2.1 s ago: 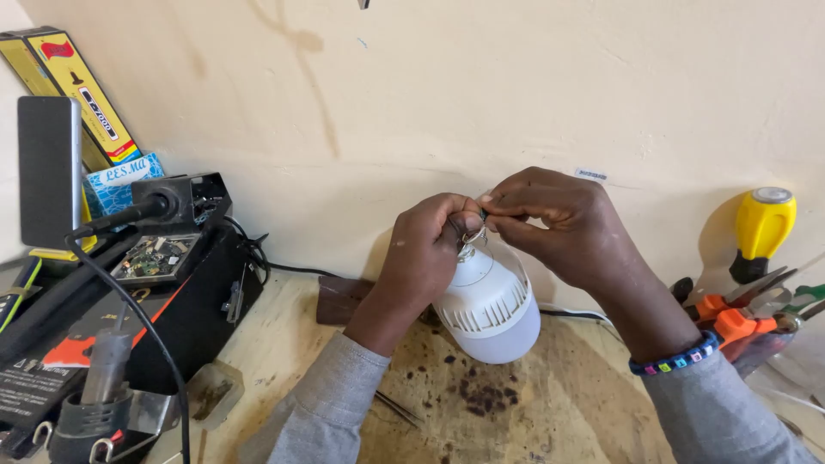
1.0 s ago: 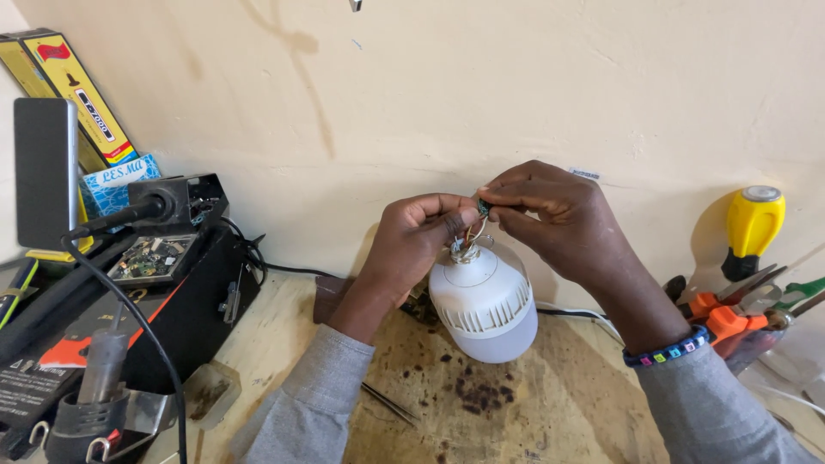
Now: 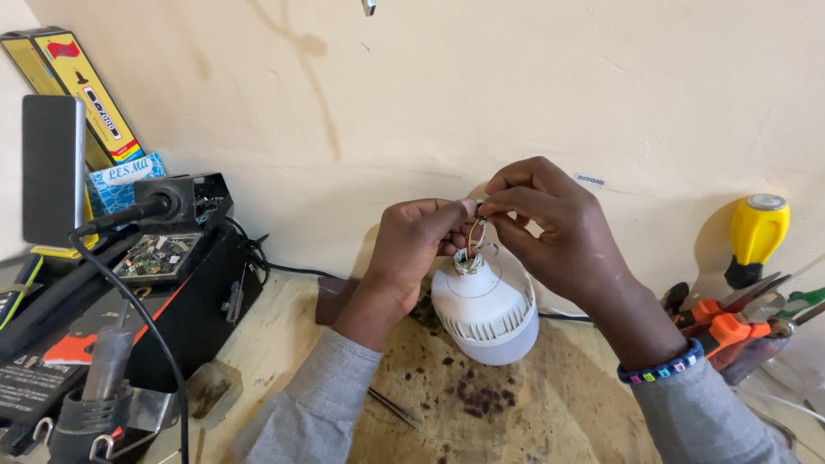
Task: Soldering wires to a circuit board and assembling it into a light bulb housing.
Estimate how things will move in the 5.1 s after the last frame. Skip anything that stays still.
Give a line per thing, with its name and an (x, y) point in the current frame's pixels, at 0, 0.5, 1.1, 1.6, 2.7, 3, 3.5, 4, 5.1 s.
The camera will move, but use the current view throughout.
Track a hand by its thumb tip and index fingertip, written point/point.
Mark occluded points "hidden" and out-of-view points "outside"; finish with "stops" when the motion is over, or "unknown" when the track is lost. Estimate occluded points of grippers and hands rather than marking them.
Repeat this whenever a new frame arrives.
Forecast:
black soldering iron: (132, 215) (132, 215) (132, 215) (132, 215) (192, 193) (155, 132) (400, 107) (617, 154) (601, 204)
small green circuit board with wires: (480, 208) (476, 207) (474, 203) (479, 205) (493, 203) (490, 207) (476, 202) (463, 198) (472, 201)
large white LED bulb: (486, 308) (483, 310) (481, 307) (483, 305) (489, 292) (493, 288) (472, 310) (474, 301) (478, 303)
left hand: (471, 208)/(477, 220) (468, 217)/(472, 228) (469, 209)/(471, 222) (467, 199)/(466, 228) (481, 202)/(486, 220) (477, 203)/(478, 220) (459, 210)/(429, 235) (450, 197)/(449, 219) (459, 203)/(458, 225)
right hand: (494, 215)/(484, 209) (484, 221)/(477, 213) (490, 217)/(482, 216) (527, 180)/(521, 172) (178, 214)/(152, 179) (170, 188)/(105, 169) (364, 99)/(349, 100) (639, 110)/(633, 137) (590, 185)/(628, 166)

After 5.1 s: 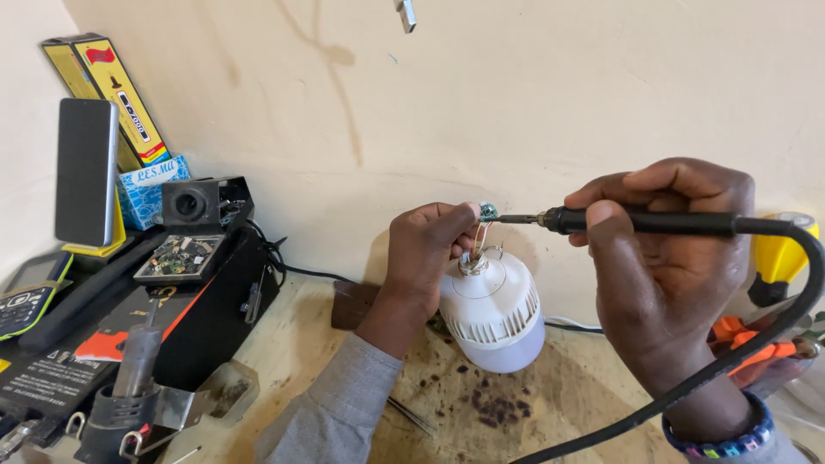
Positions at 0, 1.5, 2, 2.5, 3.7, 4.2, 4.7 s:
right hand: (608, 203)/(648, 186) (596, 191)/(637, 195) (606, 192)/(649, 197) (601, 194)/(643, 197) (590, 196)/(634, 204) (602, 201)/(650, 206) (594, 200)/(635, 209)

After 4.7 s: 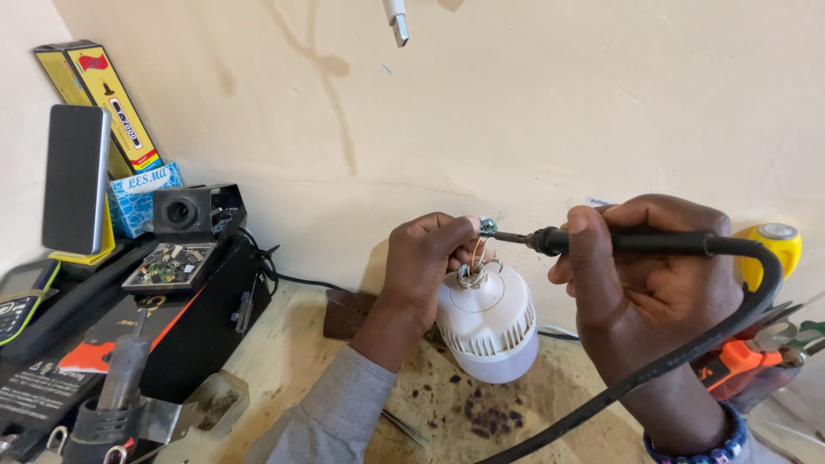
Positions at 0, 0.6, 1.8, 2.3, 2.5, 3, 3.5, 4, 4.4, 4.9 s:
black soldering iron: (606, 242) (638, 248) (142, 225) stops
small green circuit board with wires: (487, 227) (486, 222) hidden (509, 223) (515, 214) (514, 221) (515, 222) stops
left hand: (474, 228)/(472, 248) (474, 221)/(474, 233) (461, 223)/(468, 226) (488, 226)/(492, 225) (499, 246)/(502, 236) (500, 268)/(501, 257) (490, 262)/(496, 251) (505, 272)/(499, 255) (501, 259)/(496, 253) (475, 234)/(482, 235)
right hand: (584, 210)/(624, 219) (619, 207)/(661, 221) (426, 200)/(408, 175) (514, 231)/(502, 209) (520, 228)/(511, 206) (519, 234)/(507, 212) (522, 237)/(509, 212) (519, 239)/(506, 216) (522, 237)/(508, 214) (526, 241)/(512, 217)

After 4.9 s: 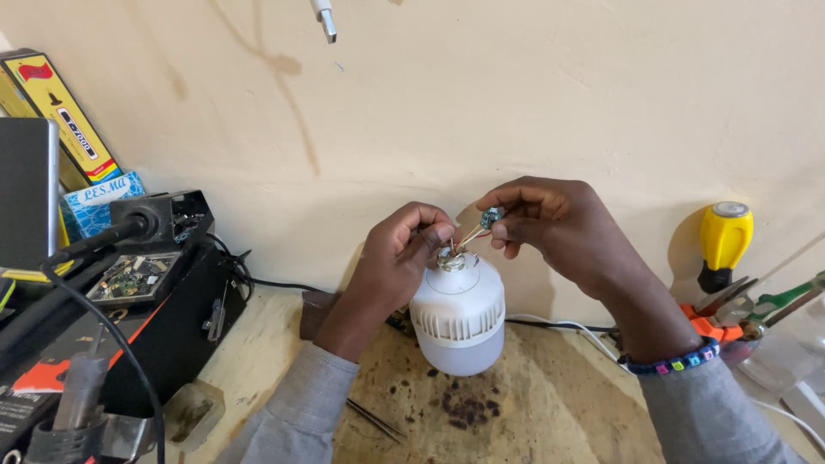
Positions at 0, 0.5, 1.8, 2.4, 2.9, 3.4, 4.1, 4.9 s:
small green circuit board with wires: (490, 218) (486, 220) (476, 230) stops
left hand: (449, 226)/(457, 227) (463, 239)/(465, 229) (469, 244)/(456, 217) stops

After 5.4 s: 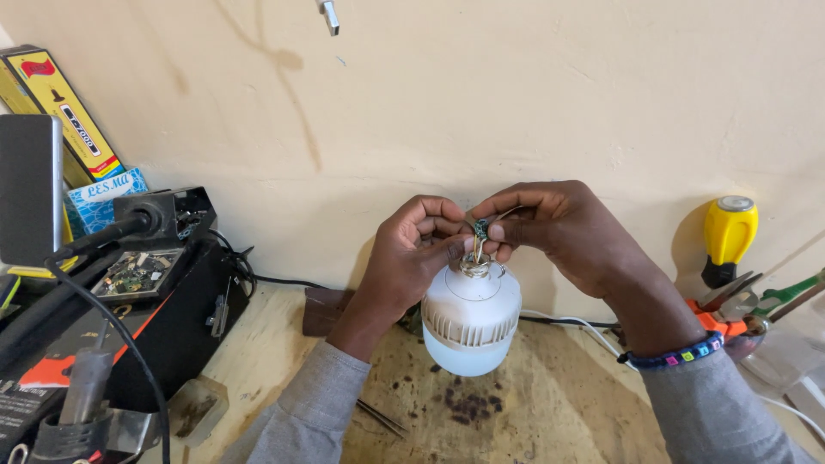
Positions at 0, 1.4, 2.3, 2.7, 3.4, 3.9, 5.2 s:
small green circuit board with wires: (481, 228) (478, 225) (482, 229) (493, 226) (487, 223) (501, 220) hidden
left hand: (473, 243)/(460, 215) (472, 240)/(457, 212) (471, 240)/(458, 214) (472, 243)/(460, 213) (468, 242)/(463, 220) (474, 250)/(474, 228) (489, 252)/(485, 239)
right hand: (493, 234)/(479, 215) (490, 231)/(476, 215) (494, 232)/(476, 218) (497, 230)/(490, 213) (493, 233)/(495, 216) (506, 221)/(497, 206) (489, 235)/(479, 237)

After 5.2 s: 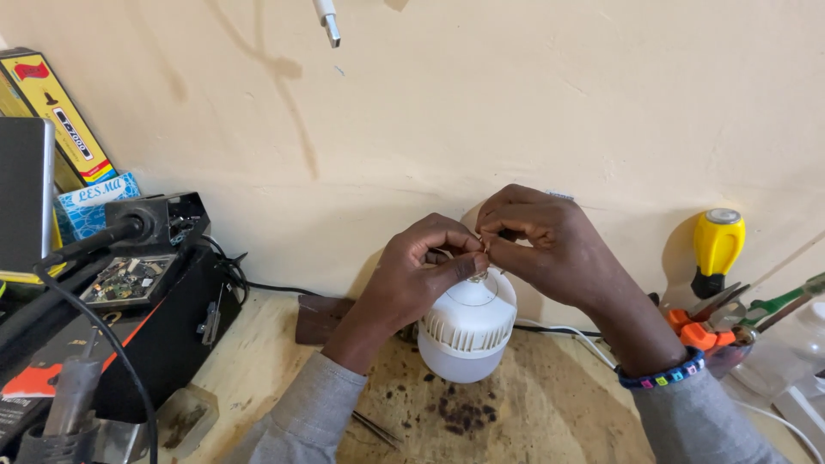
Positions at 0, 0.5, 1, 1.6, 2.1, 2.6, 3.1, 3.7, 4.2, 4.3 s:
right hand: (486, 244)/(475, 245) (501, 244)/(493, 222) (500, 253)/(492, 229) (500, 251)/(495, 225) (497, 249)/(493, 226) (494, 251)/(491, 228) (497, 250)/(491, 228) (490, 251)/(492, 232) stops

